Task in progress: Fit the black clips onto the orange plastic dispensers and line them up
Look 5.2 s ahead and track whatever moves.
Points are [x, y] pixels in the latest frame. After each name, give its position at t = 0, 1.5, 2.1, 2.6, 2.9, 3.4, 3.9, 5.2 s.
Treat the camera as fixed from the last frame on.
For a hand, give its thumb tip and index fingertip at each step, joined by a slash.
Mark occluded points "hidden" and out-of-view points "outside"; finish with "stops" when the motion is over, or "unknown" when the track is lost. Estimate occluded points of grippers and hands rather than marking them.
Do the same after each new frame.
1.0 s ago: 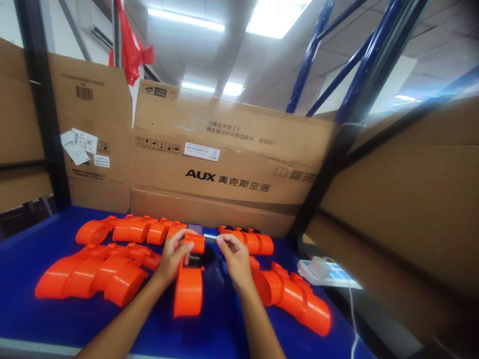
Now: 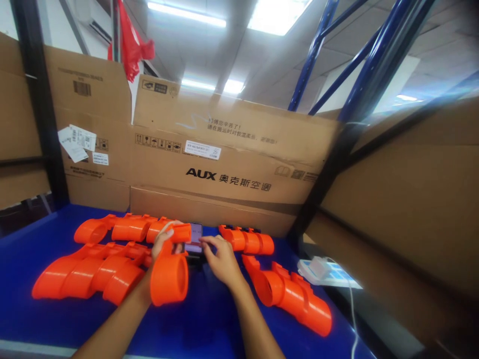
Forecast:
orange plastic dispenser: [234, 239] [234, 239] [234, 239] [231, 235] [234, 228] [229, 222] [197, 258] [199, 285]
black clip: [229, 226] hidden hidden hidden hidden [214, 204] [192, 220] [204, 235]
right hand: [205, 242]/[198, 239] [215, 227]/[222, 224] [230, 227]/[233, 226] [231, 227]/[237, 226] [235, 219]/[241, 217] [226, 219]/[230, 209] [214, 242]/[208, 239] [213, 251]/[218, 261]

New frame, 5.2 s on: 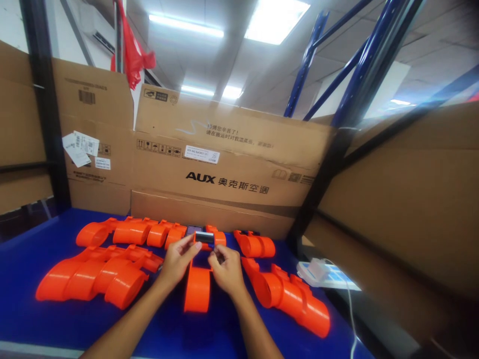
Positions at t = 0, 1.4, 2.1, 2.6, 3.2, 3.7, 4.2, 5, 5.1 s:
orange plastic dispenser: [198, 283] [183, 271] [195, 288] [195, 296] [193, 295] [198, 288] [197, 294] stops
black clip: [204, 237] [194, 227] [203, 239] [199, 244] [198, 244] [195, 241] [198, 244] stops
left hand: [201, 243]/[203, 236] [183, 230]/[188, 240] [200, 243]/[201, 240] [203, 246]/[202, 252] [200, 244]/[202, 249] [201, 242]/[201, 238] [203, 245]/[203, 245] [201, 244]/[203, 246] [203, 247]/[204, 249]
right hand: [212, 253]/[217, 263] [219, 257]/[215, 255] [210, 251]/[212, 234] [209, 256]/[207, 242] [208, 256]/[207, 239] [212, 256]/[205, 241] [213, 258]/[206, 242] stops

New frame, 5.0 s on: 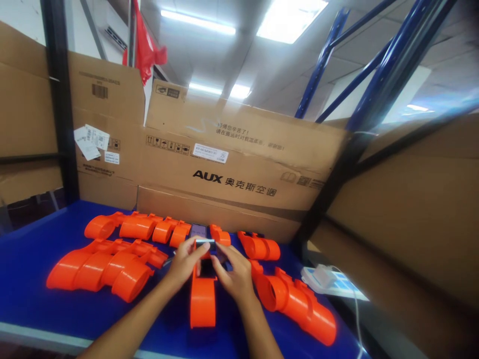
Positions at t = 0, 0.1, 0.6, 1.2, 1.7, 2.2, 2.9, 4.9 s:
orange plastic dispenser: [203, 295] [203, 296] [195, 298] [198, 295] [200, 297] [190, 278] [192, 294] [178, 262]
black clip: [205, 243] [206, 246] [204, 245] [202, 243] [205, 246] [221, 240] hidden hidden
thin metal strip: hidden hidden hidden hidden hidden [188, 228] [198, 238] [216, 241]
left hand: [208, 243]/[209, 246] [210, 246]/[210, 248] [208, 247]/[208, 245] [206, 245]/[205, 242] [209, 247]/[210, 243] [190, 231]/[193, 230] [200, 243]/[202, 236] [184, 224]/[182, 224]
right hand: [216, 256]/[214, 242] [217, 256]/[214, 244] [242, 242]/[238, 243] [237, 258]/[233, 257] [218, 254]/[216, 239] [224, 247]/[224, 237] [196, 259]/[192, 263] [222, 241]/[221, 242]

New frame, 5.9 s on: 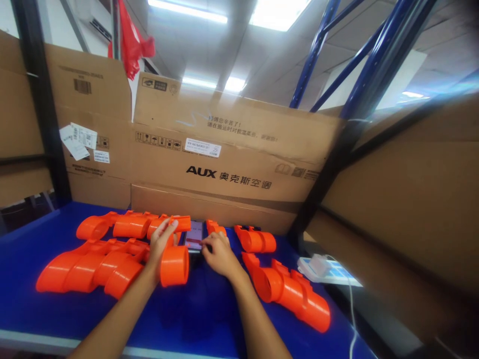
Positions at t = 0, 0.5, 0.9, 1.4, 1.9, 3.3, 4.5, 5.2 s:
orange plastic dispenser: [174, 259] [187, 253] [190, 242] [242, 220] [239, 236] [233, 235] stops
orange plastic dispenser: [251, 240] [251, 240] [251, 240] hidden hidden [251, 235] [189, 259] [198, 277]
black clip: [245, 227] [245, 227] [245, 227] hidden hidden hidden [182, 217] [201, 231]
left hand: [178, 221]/[174, 222] [180, 222]/[175, 217] [175, 221]/[170, 218] [177, 222]/[180, 220] [182, 226]/[184, 226] [184, 228]/[188, 231] [182, 226]/[185, 228] [200, 238]/[201, 229]
right hand: [205, 245]/[200, 244] [200, 255]/[204, 226] [195, 264]/[198, 233] [239, 228]/[249, 216] [238, 231]/[243, 225] [253, 230]/[257, 230] [222, 238]/[217, 240] [209, 246]/[205, 247]

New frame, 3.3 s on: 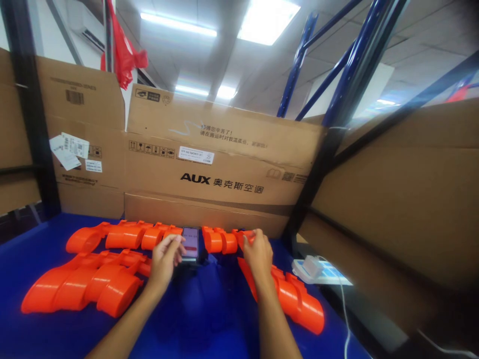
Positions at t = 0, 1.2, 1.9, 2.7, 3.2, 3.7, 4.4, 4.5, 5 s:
orange plastic dispenser: [245, 239] [184, 268] [194, 286] [194, 285] hidden hidden [191, 296] stops
black clip: hidden [177, 225] [196, 239] [193, 236] hidden hidden [195, 244] stops
blue plastic film: hidden hidden hidden [206, 253] [207, 271] hidden hidden hidden hidden
left hand: [179, 236]/[183, 239] [177, 235]/[180, 236] [195, 246]/[196, 237] [191, 243]/[195, 236] unknown
right hand: [248, 235]/[251, 234] [217, 245]/[212, 247] [204, 253]/[200, 254] [205, 252]/[200, 251] [210, 247]/[207, 243] [191, 274]/[189, 272] [205, 255]/[205, 235] [204, 257]/[203, 236] [202, 258]/[199, 237]

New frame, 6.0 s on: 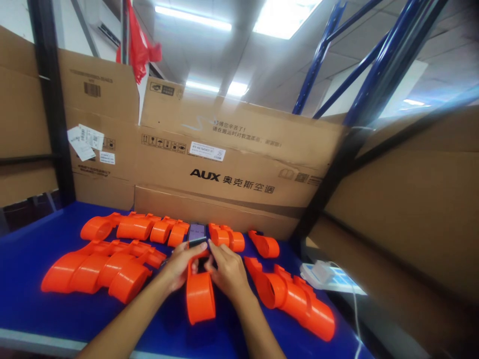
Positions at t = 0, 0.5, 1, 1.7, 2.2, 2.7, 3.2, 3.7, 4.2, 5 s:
orange plastic dispenser: [200, 290] [197, 291] [205, 289] [193, 288] [193, 290] [193, 290] [196, 293] [183, 284] [182, 291] [195, 295]
black clip: [198, 241] [197, 242] [204, 241] [200, 239] [201, 242] [201, 242] [202, 245] [220, 239] hidden hidden
thin metal strip: hidden hidden hidden hidden hidden hidden hidden [194, 233] [195, 235] [206, 243]
left hand: [205, 243]/[203, 246] [206, 245]/[201, 249] [208, 245]/[207, 245] [202, 239]/[202, 241] [202, 241]/[201, 241] [204, 241]/[201, 242] [206, 245]/[204, 240] [193, 234]/[194, 235] [194, 237]/[196, 235] [207, 247]/[206, 241]
right hand: [213, 254]/[207, 238] [212, 256]/[206, 239] [215, 251]/[213, 239] [239, 238]/[233, 245] [235, 257]/[230, 254] [236, 242]/[232, 244] [212, 253]/[206, 240] [225, 244]/[221, 236] [198, 255]/[196, 252] [211, 243]/[208, 242]

